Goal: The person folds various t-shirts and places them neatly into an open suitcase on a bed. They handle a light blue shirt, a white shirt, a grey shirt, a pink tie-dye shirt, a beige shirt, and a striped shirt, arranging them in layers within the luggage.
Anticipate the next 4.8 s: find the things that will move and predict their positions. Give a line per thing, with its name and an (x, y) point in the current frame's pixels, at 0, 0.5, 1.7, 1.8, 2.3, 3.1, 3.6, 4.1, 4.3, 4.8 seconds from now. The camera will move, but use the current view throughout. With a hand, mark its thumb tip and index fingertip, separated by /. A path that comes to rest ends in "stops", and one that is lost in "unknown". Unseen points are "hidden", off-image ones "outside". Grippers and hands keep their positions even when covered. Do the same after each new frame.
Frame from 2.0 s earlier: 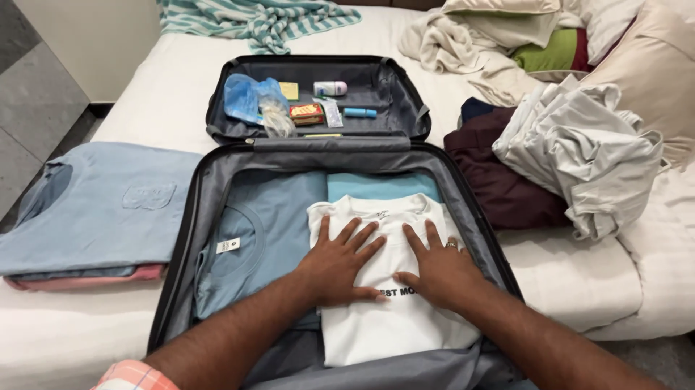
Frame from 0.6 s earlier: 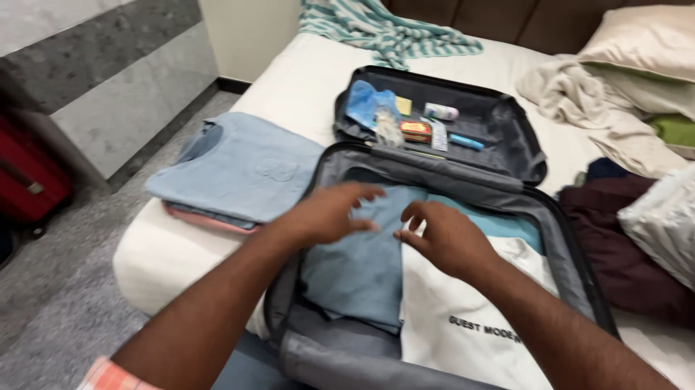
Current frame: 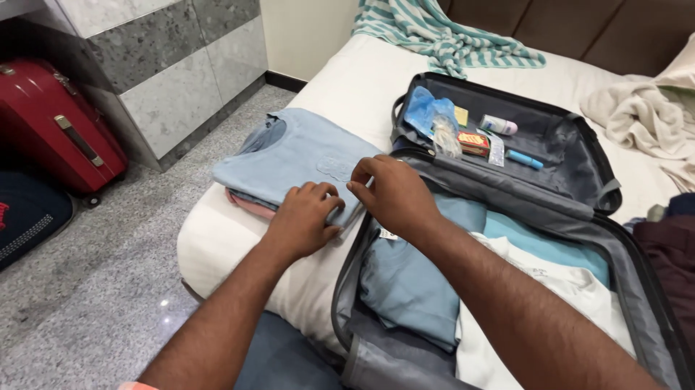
light blue t-shirt with embossed patch: (295, 160) (281, 144) (278, 200) (277, 194) (293, 152) (445, 281) (453, 307) (450, 303) (442, 300) (446, 298)
left hand: (338, 231)/(341, 209) (302, 176)/(301, 167) (232, 202)/(226, 182) (230, 198)/(224, 175) (241, 147)/(234, 117) (411, 238)/(417, 215) (386, 318)/(397, 240) (390, 302)/(387, 251) (370, 235)/(378, 214) (378, 233)/(380, 219)
right hand: (351, 187)/(359, 183) (329, 189)/(306, 152) (307, 175)/(316, 155) (308, 171)/(316, 142) (345, 136)/(354, 93) (515, 298)/(529, 257) (499, 365)/(534, 299) outside/(530, 319) (490, 322)/(492, 274) (390, 259)/(395, 220)

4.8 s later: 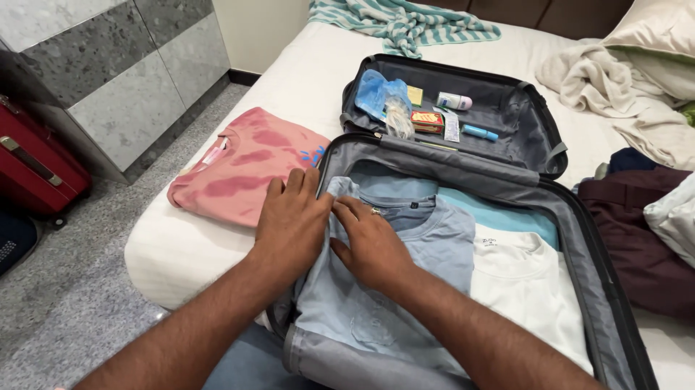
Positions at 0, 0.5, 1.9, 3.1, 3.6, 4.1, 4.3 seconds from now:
light blue t-shirt with embossed patch: (391, 276) (386, 285) (390, 285) (385, 291) (394, 290) stops
left hand: (317, 219)/(319, 204) (309, 230)/(318, 202) (326, 243)/(335, 213) (360, 243)/(359, 207) (376, 261)/(391, 222) (408, 289)/(420, 244) (408, 307)/(421, 244)
right hand: (333, 244)/(333, 204) (357, 245)/(340, 201) (354, 254)/(336, 238) (369, 251)/(379, 204) (390, 271)/(418, 219) (437, 239)/(462, 209) (426, 245)/(461, 213)

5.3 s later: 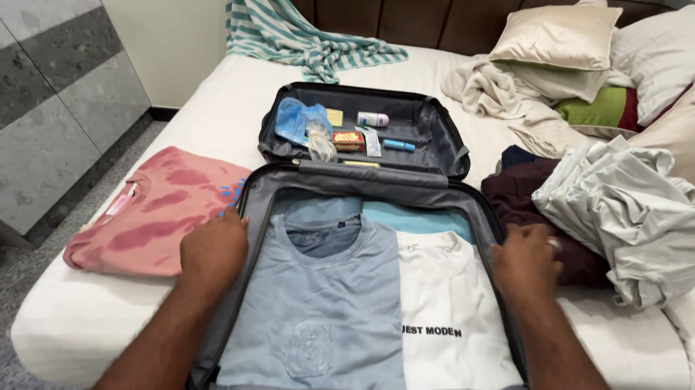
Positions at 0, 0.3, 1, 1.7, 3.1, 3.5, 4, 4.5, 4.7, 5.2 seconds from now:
left hand: (246, 222)/(227, 224) (236, 222)/(228, 223) (264, 228)/(232, 218) (323, 261)/(321, 224) (370, 250)/(361, 214) (370, 250)/(360, 213) (367, 244)/(347, 206) (269, 171)/(261, 151) (174, 167)/(166, 164) (136, 232)/(80, 255)
right hand: (492, 251)/(509, 233) (510, 251)/(509, 230) (456, 248)/(487, 211) (374, 292)/(380, 240) (379, 242)/(389, 216) (380, 243)/(391, 217) (377, 240)/(388, 214) (321, 192)/(337, 185) (268, 174)/(282, 168) (202, 175)/(204, 164)

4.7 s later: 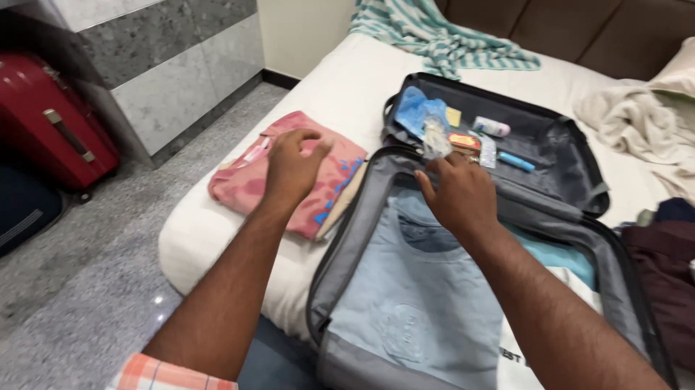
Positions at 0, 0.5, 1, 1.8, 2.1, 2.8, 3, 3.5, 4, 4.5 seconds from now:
pink tie-dye t-shirt: (285, 177) (285, 177) (281, 171) (269, 156) (279, 166) (270, 207) (269, 210) (279, 172) (436, 190) (560, 285)
left hand: (336, 145)/(325, 139) (277, 191)/(228, 197) (282, 203)/(239, 198) (246, 175)/(196, 170) (221, 168)/(231, 168) (217, 182)/(214, 167) (215, 196)/(215, 185) (214, 155)/(211, 129) (372, 155)/(373, 123) (498, 240)/(501, 201)
right hand: (417, 175)/(431, 173) (344, 156)/(346, 145) (338, 161)/(346, 146) (329, 108)/(335, 133) (336, 105)/(323, 122) (299, 148)/(294, 153) (297, 179)/(289, 148) (341, 143)/(344, 119) (505, 168)/(511, 146) (647, 278)/(644, 259)

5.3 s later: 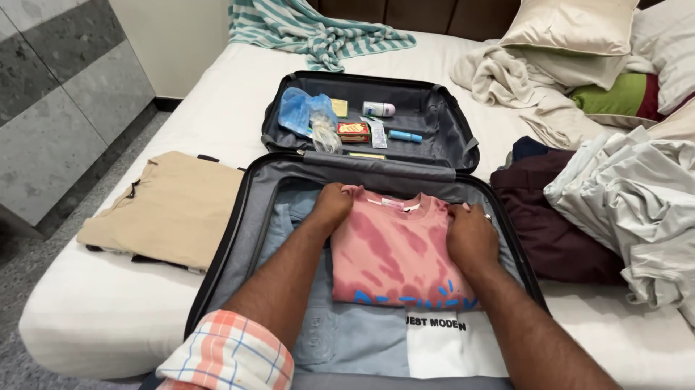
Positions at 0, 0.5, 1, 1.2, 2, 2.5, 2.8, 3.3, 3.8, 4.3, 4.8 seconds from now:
left hand: (355, 189)/(356, 191) (355, 199)/(361, 191) (354, 195)/(352, 171) (355, 197)/(340, 188) (343, 205)/(328, 192) (348, 209)/(333, 201) (347, 206)/(334, 200) (316, 181)/(313, 187) (394, 236)/(386, 210) (396, 240)/(361, 198) (390, 248)/(362, 212)
right hand: (456, 215)/(453, 209) (444, 223)/(461, 186) (463, 210)/(462, 183) (471, 210)/(468, 198) (460, 216)/(460, 208) (418, 222)/(437, 208) (431, 224)/(462, 199) (453, 205)/(458, 200) (401, 231)/(408, 204) (431, 238)/(463, 208) (392, 240)/(409, 216)

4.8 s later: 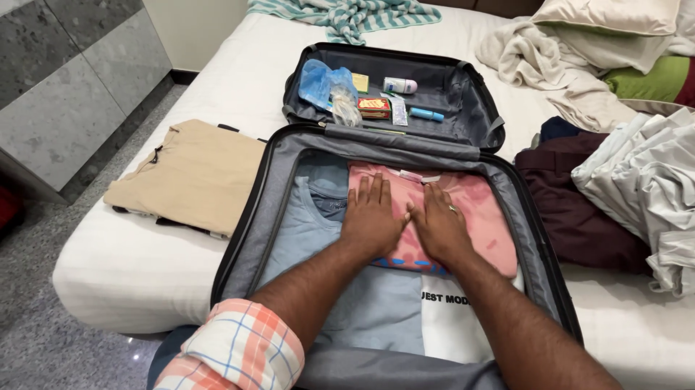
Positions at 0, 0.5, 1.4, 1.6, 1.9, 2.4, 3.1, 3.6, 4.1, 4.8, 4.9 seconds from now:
beige t-shirt: (190, 179) (190, 179) (190, 179) (184, 168) (180, 165) (185, 177) (217, 191) (198, 185) (191, 145) (381, 158) (410, 181)
left hand: (408, 214)/(383, 177) (390, 208)/(353, 178) (225, 166)/(214, 156) (242, 189)/(231, 178) (214, 172)/(212, 170) (166, 211)/(170, 203) (131, 206)/(143, 208) (119, 198)/(77, 165) (108, 156)/(43, 96) (329, 154)/(318, 87) (361, 169)/(357, 104)
right hand: (410, 206)/(428, 186) (436, 212)/(470, 189) (241, 138)/(246, 133) (222, 146)/(224, 141) (226, 147)/(224, 139) (220, 152)/(200, 127) (195, 157)/(220, 156) (177, 157)/(174, 132) (175, 114)/(175, 86) (399, 138)/(397, 113) (428, 165)/(425, 138)

